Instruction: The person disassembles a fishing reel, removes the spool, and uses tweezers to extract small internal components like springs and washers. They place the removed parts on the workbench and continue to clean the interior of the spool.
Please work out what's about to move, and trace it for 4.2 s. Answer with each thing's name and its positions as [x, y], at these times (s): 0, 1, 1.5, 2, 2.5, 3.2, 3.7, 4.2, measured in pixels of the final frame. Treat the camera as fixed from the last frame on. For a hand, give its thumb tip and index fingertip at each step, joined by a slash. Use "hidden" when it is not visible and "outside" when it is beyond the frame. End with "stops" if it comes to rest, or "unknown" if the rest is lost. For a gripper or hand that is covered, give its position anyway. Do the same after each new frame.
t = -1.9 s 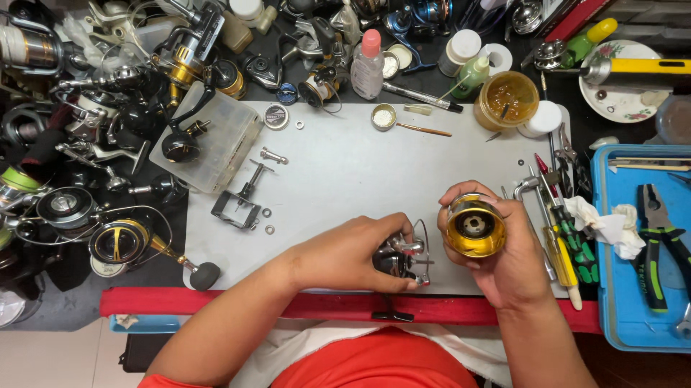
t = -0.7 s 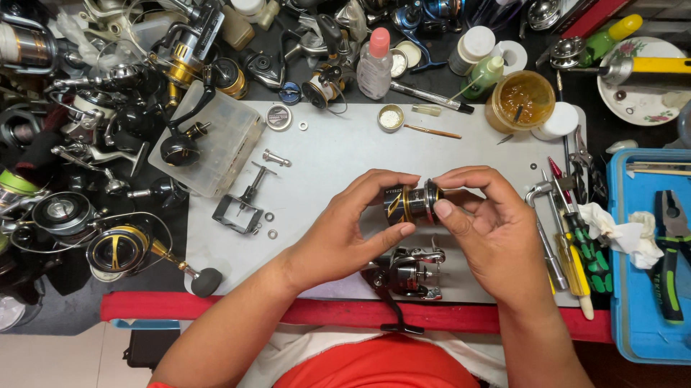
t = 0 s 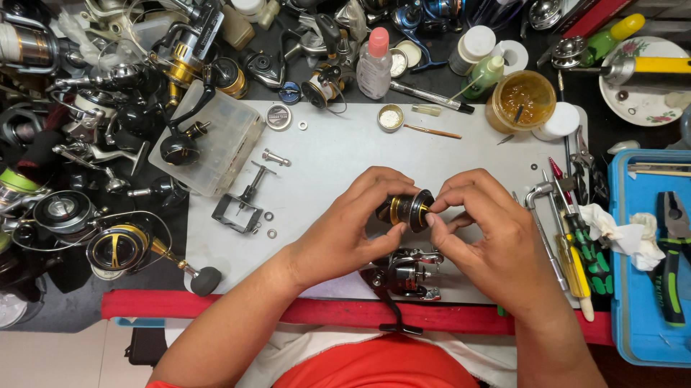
black and gold reel spool: [404, 210] [411, 219] [406, 215] [406, 216] [409, 216] [392, 211] [393, 204] [420, 200]
black drag knob with gold stripe: [426, 210] [428, 221] [424, 216] [422, 216] [445, 222] [443, 205] stops
round silver drag washer: hidden hidden hidden hidden [416, 217] [394, 209] [394, 202] [422, 199]
left hand: [402, 227]/[417, 194] [405, 234]/[420, 204] [400, 231]/[416, 199] [401, 232]/[416, 199] [399, 230]/[417, 200] [394, 233]/[399, 195] [411, 214]/[415, 192] [435, 213]/[440, 185]
right hand: [432, 217]/[434, 214] [429, 231]/[439, 219] [425, 230]/[432, 210] [427, 231]/[430, 211] [458, 230]/[458, 211] [528, 206]/[525, 194] [486, 270]/[499, 264] [497, 254]/[504, 253]

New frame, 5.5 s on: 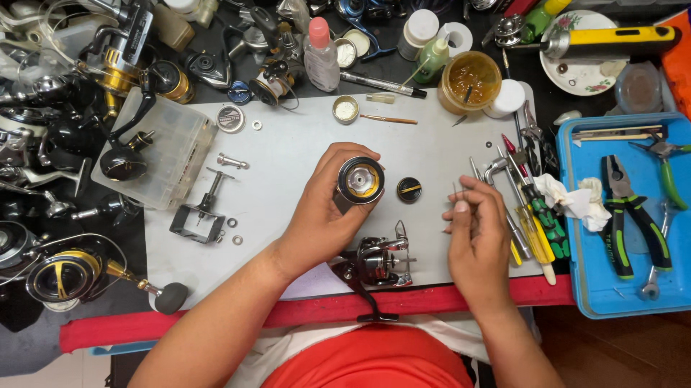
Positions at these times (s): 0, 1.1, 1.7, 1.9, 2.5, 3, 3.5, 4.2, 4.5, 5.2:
black and gold reel spool: [360, 181] [341, 161] [345, 159] [348, 160] [346, 160] [349, 164] [347, 163] stops
metal tweezers: [458, 205] [368, 140] [366, 148] [369, 151] [369, 150] [370, 157] [379, 161] [369, 169] [367, 169] [357, 171]
round silver drag washer: [361, 180] [342, 160] [346, 159] [349, 160] [347, 160] [350, 164] [348, 162] [348, 161] [351, 162] [346, 157]
left hand: [378, 188]/[376, 165] [364, 174]/[354, 142] [367, 169]/[357, 141] [369, 171]/[359, 143] [368, 170]/[357, 140] [368, 174]/[360, 144] [369, 173]/[362, 147] [370, 180]/[364, 145] [371, 184]/[366, 145] [365, 180]/[365, 142]
right hand: [465, 207]/[455, 204] [376, 150]/[374, 139] [375, 160]/[378, 156] [377, 161]/[377, 154] [377, 157]/[379, 154] [378, 162]/[382, 161] [385, 166]/[388, 162] [378, 180]/[379, 171] [377, 182]/[374, 170] [379, 187]/[372, 174]

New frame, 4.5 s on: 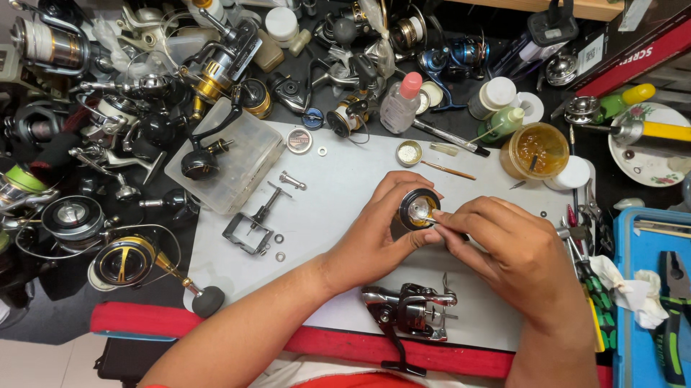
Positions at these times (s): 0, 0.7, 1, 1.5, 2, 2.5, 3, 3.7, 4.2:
black and gold reel spool: [419, 209] [417, 205] [411, 201] [411, 197] [385, 178] [414, 195] stops
metal tweezers: [445, 224] [435, 225] [436, 219] [444, 203] [420, 199] [442, 208] [429, 206] [432, 208] [454, 221]
wire retaining spring clip: hidden hidden [433, 202] [431, 183] [412, 186] hidden hidden hidden hidden
round silver drag washer: [420, 209] [418, 204] [413, 200] [413, 196] [385, 177] [416, 195] stops
left hand: [439, 236]/[437, 196] [436, 232]/[436, 193] [435, 226]/[428, 189] [428, 218]/[422, 181] [404, 193]/[391, 161] [431, 217]/[427, 175] [435, 223]/[431, 180] [428, 219]/[428, 180] [431, 224]/[432, 182]
right hand: [442, 234]/[441, 221] [444, 239]/[440, 226] [446, 232]/[444, 220] [452, 212]/[451, 203] [429, 211]/[426, 199] [444, 213]/[441, 197] [440, 222]/[434, 198] [438, 216]/[435, 203] [444, 226]/[445, 207]

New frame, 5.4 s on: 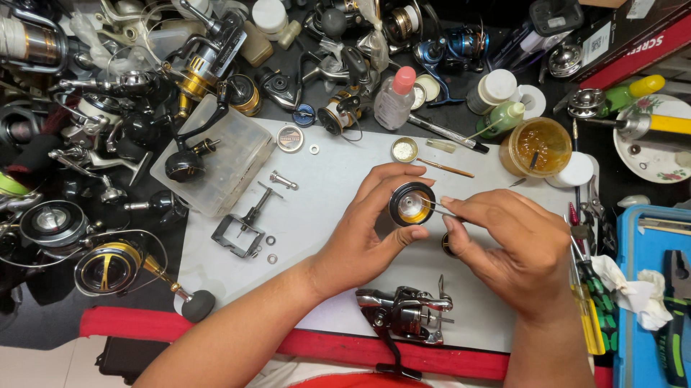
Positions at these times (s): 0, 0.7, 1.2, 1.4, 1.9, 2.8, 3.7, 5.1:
black and gold reel spool: [411, 205] [398, 199] [398, 209] [401, 212] [400, 211] [398, 208] [392, 198] [409, 235]
metal tweezers: [445, 212] [464, 203] [464, 229] [455, 235] [445, 235] [446, 237] [492, 216] hidden
left hand: [427, 230]/[429, 183] [372, 167]/[416, 166] [385, 171]/[427, 178] [387, 171]/[429, 177] [387, 172]/[426, 177] [388, 172]/[424, 183] [376, 163]/[404, 178] [425, 243]/[418, 177]
right hand: [447, 215]/[449, 204] [459, 208]/[460, 187] [444, 227]/[443, 214] [430, 231]/[429, 220] [419, 225]/[418, 219] [417, 228]/[414, 220] [465, 210]/[474, 203] [418, 221]/[414, 213]

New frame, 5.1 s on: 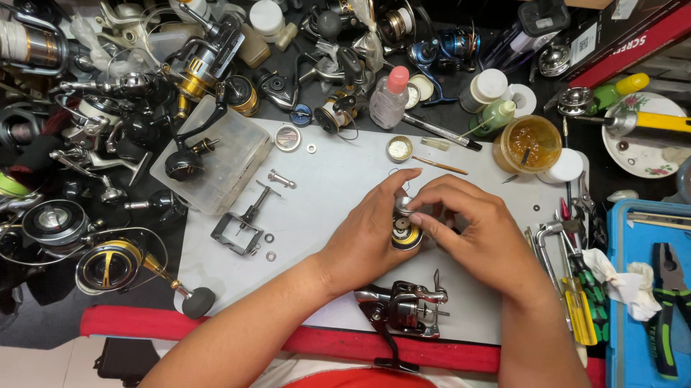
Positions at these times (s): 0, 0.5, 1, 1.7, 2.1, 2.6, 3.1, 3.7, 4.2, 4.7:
wire retaining spring clip: [395, 175] [395, 175] [395, 175] [398, 179] [392, 181] [380, 177] [373, 174] [367, 168] stops
round silver drag washer: [404, 205] [429, 196] [437, 173] [426, 171] [428, 178] [427, 178] [423, 177] [407, 170] stops
left hand: [420, 240]/[413, 175] [429, 229]/[412, 175] [380, 183]/[387, 173] [396, 194]/[393, 190] [388, 191]/[383, 191] [375, 188]/[373, 186] [367, 185]/[366, 181] [409, 224]/[395, 202] [393, 254]/[397, 217] [390, 252]/[395, 218]
right hand: [413, 218]/[409, 210] [439, 207]/[439, 201] [441, 188]/[440, 181] [433, 183]/[432, 176] [433, 195]/[433, 187] [429, 194]/[430, 174] [422, 188]/[421, 166] [424, 211]/[428, 207] [402, 231]/[406, 225] [404, 232]/[403, 223]

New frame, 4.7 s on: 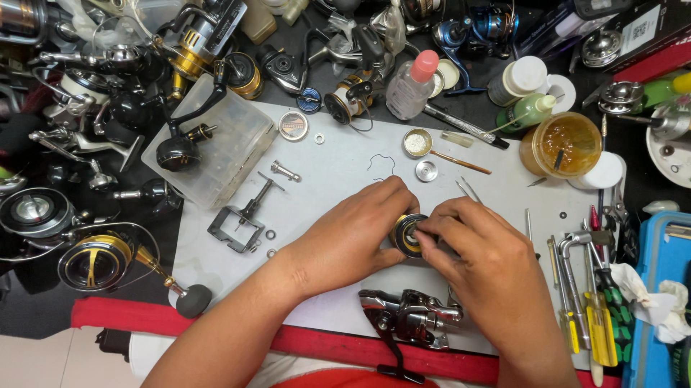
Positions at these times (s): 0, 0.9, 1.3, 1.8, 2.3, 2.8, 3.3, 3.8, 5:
black and gold reel spool: [411, 235] [412, 229] [398, 209] [395, 235] [395, 235] [395, 235] [395, 235] [408, 230] [412, 203]
metal tweezers: [469, 191] [469, 191] [469, 191] [469, 191] [469, 191] [469, 191] [469, 191] [477, 193] [454, 223]
dark toothed washer: [415, 232] [452, 217] [443, 197] [426, 184] [401, 174] [403, 170] [408, 167] [408, 167] hidden
left hand: [402, 257]/[411, 222] [399, 250]/[408, 216] [388, 235]/[395, 199] [394, 186]/[396, 181] [384, 179]/[392, 161] [385, 178]/[393, 161] [421, 239]/[409, 197] [401, 257]/[416, 219] [420, 213]/[430, 176]
right hand: [421, 239]/[420, 229] [460, 233]/[465, 236] [447, 202]/[458, 207] [432, 189]/[442, 183] [414, 179]/[413, 174] [415, 172]/[411, 166] [477, 178]/[473, 172] [483, 218]/[494, 213] [441, 231]/[443, 227]

